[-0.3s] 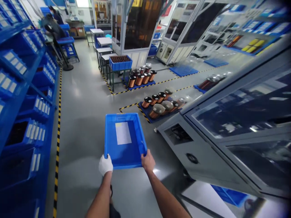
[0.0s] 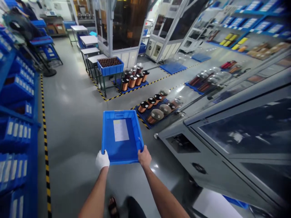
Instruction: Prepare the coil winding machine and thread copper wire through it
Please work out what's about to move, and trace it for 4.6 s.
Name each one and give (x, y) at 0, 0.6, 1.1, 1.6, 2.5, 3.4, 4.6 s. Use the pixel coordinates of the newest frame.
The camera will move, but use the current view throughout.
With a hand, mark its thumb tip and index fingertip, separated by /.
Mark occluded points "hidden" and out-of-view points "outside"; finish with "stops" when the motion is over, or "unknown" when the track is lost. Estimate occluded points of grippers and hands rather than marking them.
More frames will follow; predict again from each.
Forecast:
blue plastic bin: (122, 137) (121, 100) (128, 83) (140, 73) (165, 63) (190, 65) (215, 71)
left hand: (104, 150)/(105, 152) (106, 104)/(106, 107) (115, 83)/(115, 86) (128, 72)/(128, 74) (156, 60)/(154, 62) (182, 59)/(180, 61) (210, 64)/(208, 65)
right hand: (141, 149)/(142, 149) (132, 110)/(133, 111) (134, 92)/(135, 93) (144, 81)/(144, 83) (166, 68)/(166, 70) (182, 67)/(182, 71) (204, 70)/(200, 71)

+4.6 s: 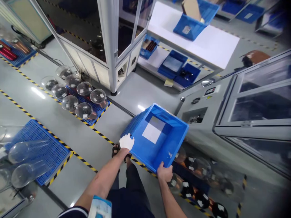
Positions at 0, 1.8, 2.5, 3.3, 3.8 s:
blue plastic bin: (155, 138) (174, 101) (186, 86) (196, 63) (196, 61)
left hand: (128, 143)/(126, 144) (156, 98)/(151, 99) (168, 86)/(164, 87) (179, 63)/(172, 68) (180, 62)/(171, 67)
right hand: (164, 162)/(166, 166) (181, 123)/(185, 125) (194, 105)/(197, 109) (207, 82)/(206, 84) (206, 81)/(205, 82)

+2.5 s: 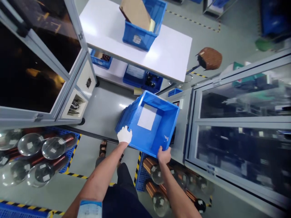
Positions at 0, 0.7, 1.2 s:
blue plastic bin: (150, 124) (154, 92) (153, 90)
left hand: (131, 130)/(127, 129) (136, 99)/(130, 102) (137, 97)/(129, 101)
right hand: (162, 146)/(166, 148) (168, 114)/(169, 114) (167, 112)/(167, 112)

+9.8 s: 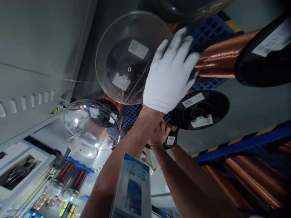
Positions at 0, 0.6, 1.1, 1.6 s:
left hand: (199, 70)/(195, 58) (201, 74)/(183, 67) (184, 82)/(173, 69) (178, 84)/(170, 72)
right hand: (146, 127)/(146, 124) (141, 126)/(143, 124) (135, 129)/(140, 127) (135, 130)/(139, 128)

